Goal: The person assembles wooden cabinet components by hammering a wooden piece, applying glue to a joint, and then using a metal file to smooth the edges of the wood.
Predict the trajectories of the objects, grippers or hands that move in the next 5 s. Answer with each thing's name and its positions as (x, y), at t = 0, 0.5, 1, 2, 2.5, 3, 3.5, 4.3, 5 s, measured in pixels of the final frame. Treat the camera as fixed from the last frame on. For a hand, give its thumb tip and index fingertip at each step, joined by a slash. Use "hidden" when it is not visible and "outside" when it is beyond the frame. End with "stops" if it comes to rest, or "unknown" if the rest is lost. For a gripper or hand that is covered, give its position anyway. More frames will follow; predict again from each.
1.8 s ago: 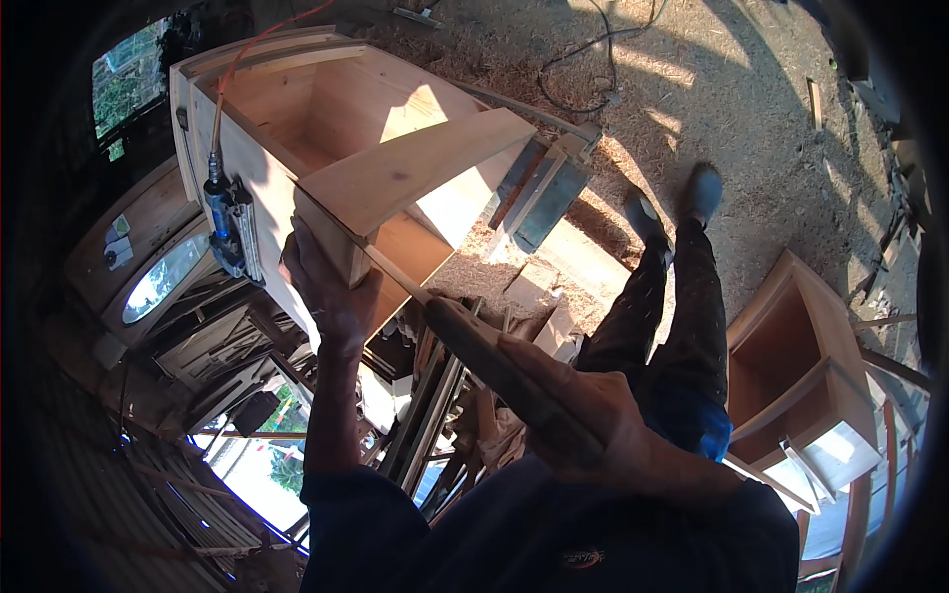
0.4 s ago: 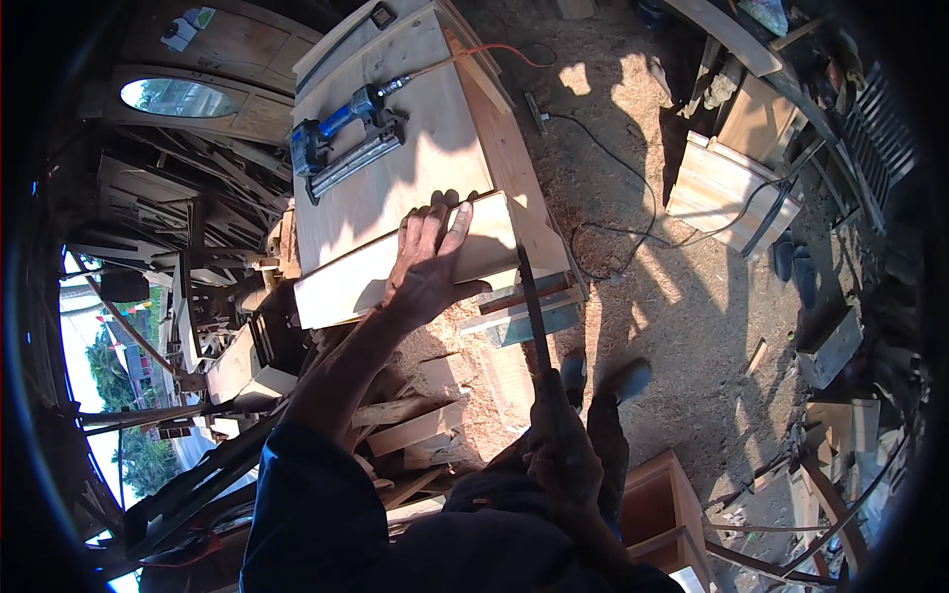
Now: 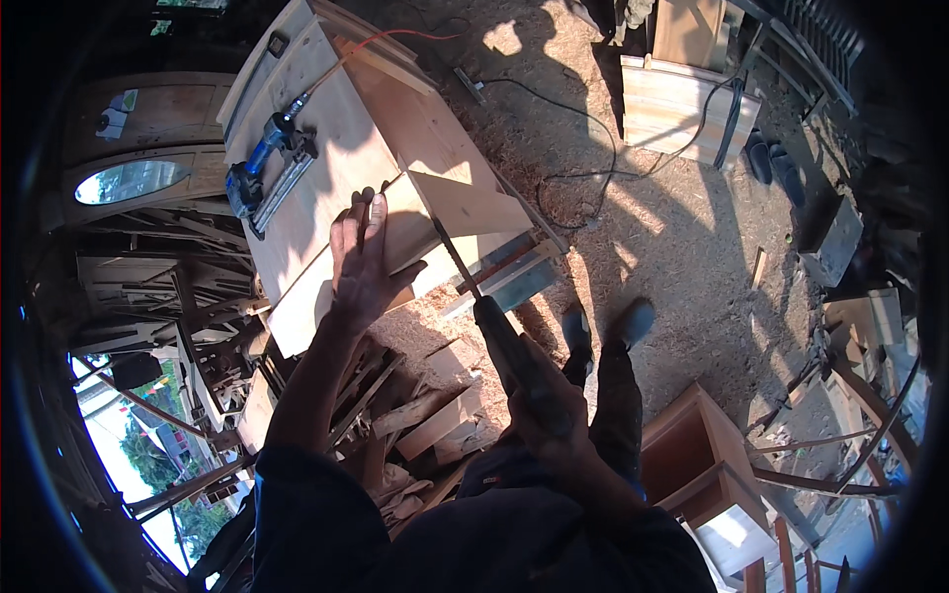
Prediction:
hand saw with dark wooden handle: (492, 316) (486, 339) (471, 302) (457, 293) (484, 331) (472, 311) (502, 351) (493, 341) (535, 347)
loose curved wooden plank: (344, 267) (362, 235) (339, 227) (342, 227) (345, 231) (355, 234) (359, 240) (350, 259) (342, 273)
left hand: (412, 265)/(383, 194) (408, 264)/(368, 198) (408, 267)/(364, 198) (408, 262)/(363, 194) (412, 268)/(366, 196) (410, 264)/(365, 198) (406, 267)/(370, 199) (410, 270)/(376, 196) (428, 274)/(391, 204)
right hand: (512, 409)/(525, 341) (511, 446)/(537, 351) (489, 399)/(496, 313) (482, 412)/(485, 308) (510, 435)/(529, 351) (504, 430)/(517, 340) (520, 460)/(547, 363) (520, 447)/(533, 369) (545, 434)/(561, 383)

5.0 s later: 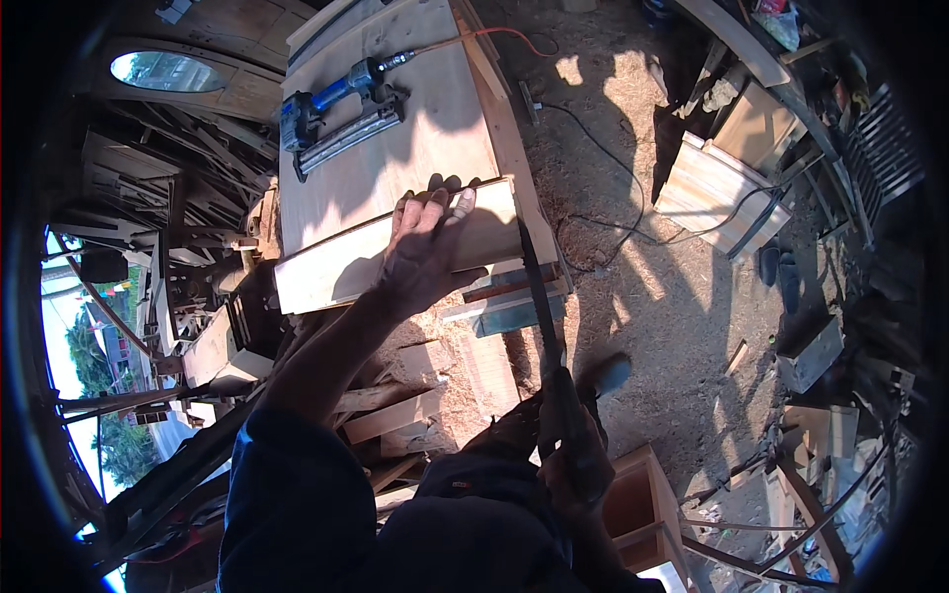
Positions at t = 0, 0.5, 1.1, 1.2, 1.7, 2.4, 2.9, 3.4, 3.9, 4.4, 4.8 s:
hand saw with dark wooden handle: (556, 380) (728, 389) (674, 376) (666, 379) (673, 421) (674, 381) (648, 371) (669, 366) (840, 231) (836, 108) (833, 89)
loose curved wooden plank: (389, 249) (362, 249) (344, 260) (344, 260) (344, 260) (348, 268) (369, 260) (380, 259) stops
left hand: (473, 280)/(473, 200) (487, 202)/(462, 145) (506, 148)/(479, 111) (512, 140)/(483, 108) (459, 162)/(447, 132) (449, 282)/(429, 191) (468, 270)/(446, 181) (467, 265)/(450, 185) (449, 269)/(429, 185) (434, 296)/(453, 288) (465, 297)/(472, 277)
right hand: (545, 462)/(570, 418) (684, 479)/(726, 432) (631, 480)/(666, 437) (624, 485)/(666, 446) (632, 512)/(685, 487) (631, 489)/(672, 452) (611, 481)/(650, 444) (616, 474)/(666, 438) (806, 290)/(846, 255) (813, 109)/(829, 94) (800, 80)/(814, 68)

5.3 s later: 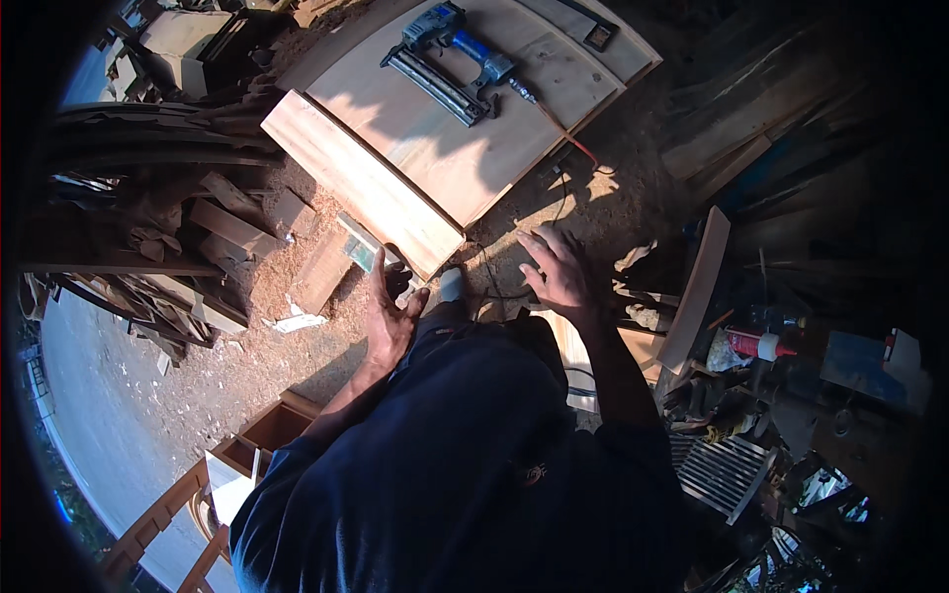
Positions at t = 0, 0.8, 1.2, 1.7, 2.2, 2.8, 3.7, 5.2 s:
loose curved wooden plank: (363, 181) (363, 181) (362, 147) (392, 137) (398, 143) stops
left hand: (421, 292)/(383, 251) (424, 277)/(405, 265) (427, 280)/(417, 255) (431, 293)/(427, 266) (426, 270)/(425, 252) (407, 255)/(410, 242) (410, 244)/(414, 231) (424, 287)/(415, 268)
right hand: (532, 268)/(528, 237) (463, 224)/(424, 212) (422, 212)/(402, 168) (498, 207)/(483, 172) (612, 248)/(624, 223) (696, 331)/(702, 327) (711, 321)/(717, 329) (752, 293)/(758, 294)

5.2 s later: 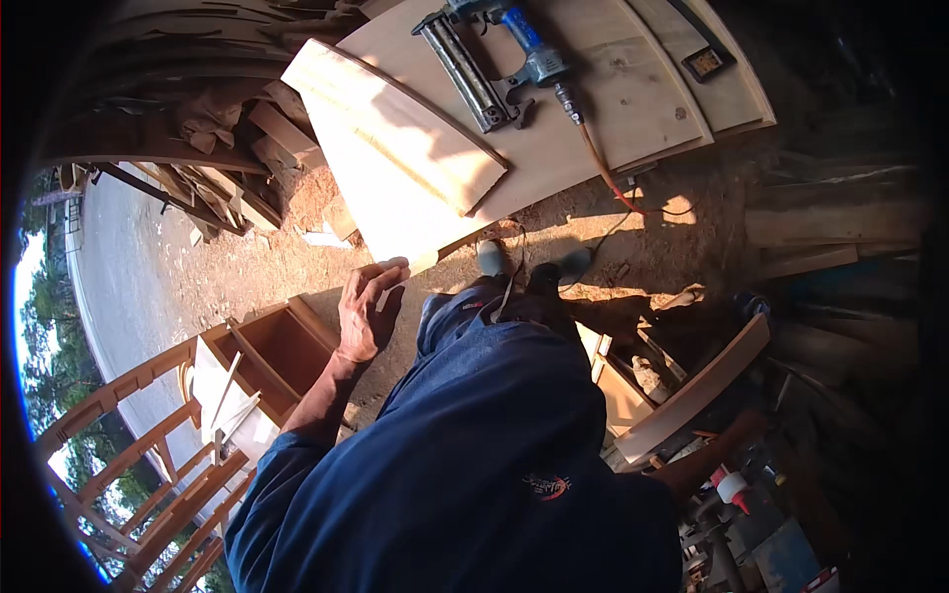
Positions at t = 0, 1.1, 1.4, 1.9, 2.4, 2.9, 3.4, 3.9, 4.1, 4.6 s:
left hand: (404, 284)/(399, 264) (489, 283)/(399, 284) (499, 273)/(399, 281) (492, 282)/(401, 283) (492, 277)/(406, 287) (480, 277)/(412, 284) (482, 278)/(411, 283) (482, 273)/(409, 280) (479, 272)/(411, 279) (460, 281)/(400, 281)
right hand: (761, 416)/(766, 421) (478, 256)/(482, 272) (477, 251)/(486, 270) (482, 249)/(489, 265) (487, 251)/(494, 261) (486, 254)/(490, 259) (477, 257)/(484, 271) (485, 253)/(500, 271) (483, 252)/(497, 273) (470, 263)/(490, 275)

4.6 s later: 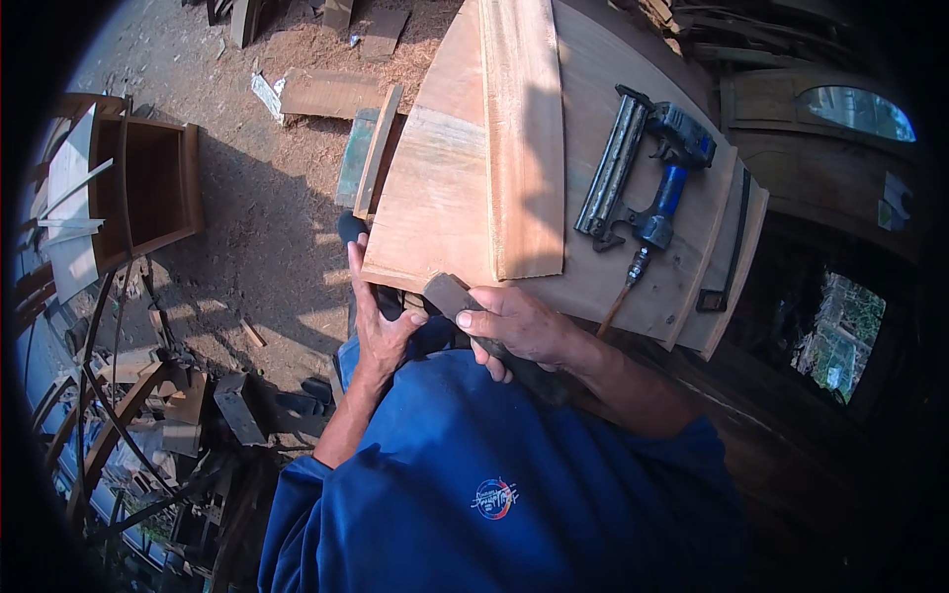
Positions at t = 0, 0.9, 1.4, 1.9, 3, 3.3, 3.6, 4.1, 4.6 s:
flat dark metal file blade: (482, 329) (523, 358) (405, 384) (286, 302) (350, 256) (362, 262) (334, 261) stops
left hand: (432, 317)/(347, 246) (385, 264)/(389, 253) (328, 231)/(332, 218) (359, 246)/(402, 206) (363, 251)/(379, 246) (377, 246)/(381, 250) (366, 256)/(373, 251) (375, 252)/(380, 258) (383, 254)/(383, 257)
right hand: (464, 315)/(465, 333) (563, 314)/(510, 308) (417, 377)/(436, 342) (317, 294)/(332, 274) (344, 241)/(369, 281) (360, 247)/(381, 276) (340, 250)/(366, 283) (350, 255)/(368, 267) (345, 258)/(367, 280)

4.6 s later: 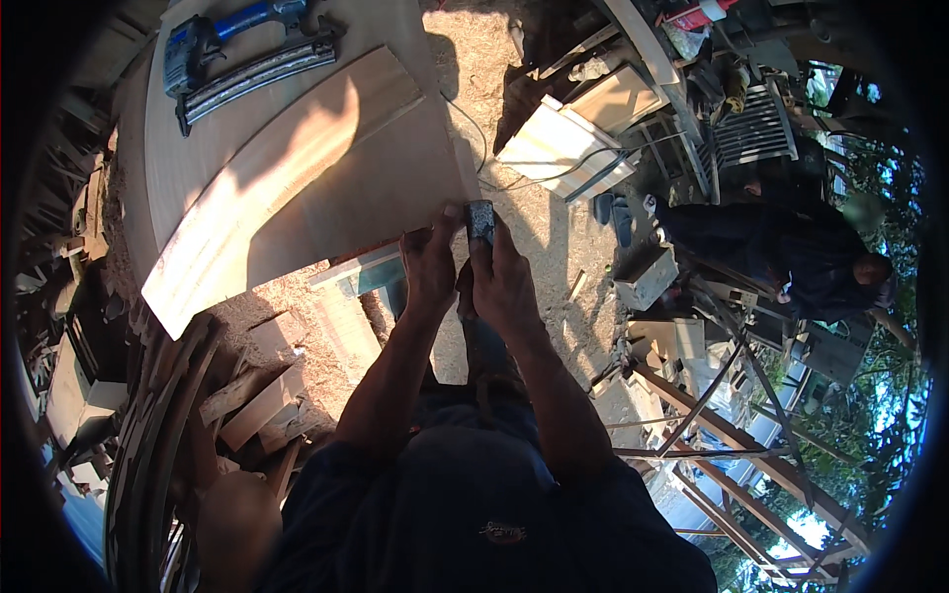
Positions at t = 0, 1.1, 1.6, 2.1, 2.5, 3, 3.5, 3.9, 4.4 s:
flat dark metal file blade: (482, 246) (478, 241) (472, 216) (477, 241) (470, 244) (466, 241) (471, 248) (466, 233) (468, 250)
left hand: (449, 208)/(452, 206) (450, 214)/(455, 210) (447, 212)/(452, 208) (455, 199)/(447, 199) (440, 199)/(443, 206) (442, 200)/(438, 191) stops
right hand: (470, 239)/(479, 210) (462, 229)/(474, 194) (457, 224)/(467, 195) (474, 294)/(485, 247) (475, 295)/(497, 243) (469, 301)/(490, 246) (468, 302)/(495, 250) (463, 290)/(491, 234) (468, 311)/(494, 258)

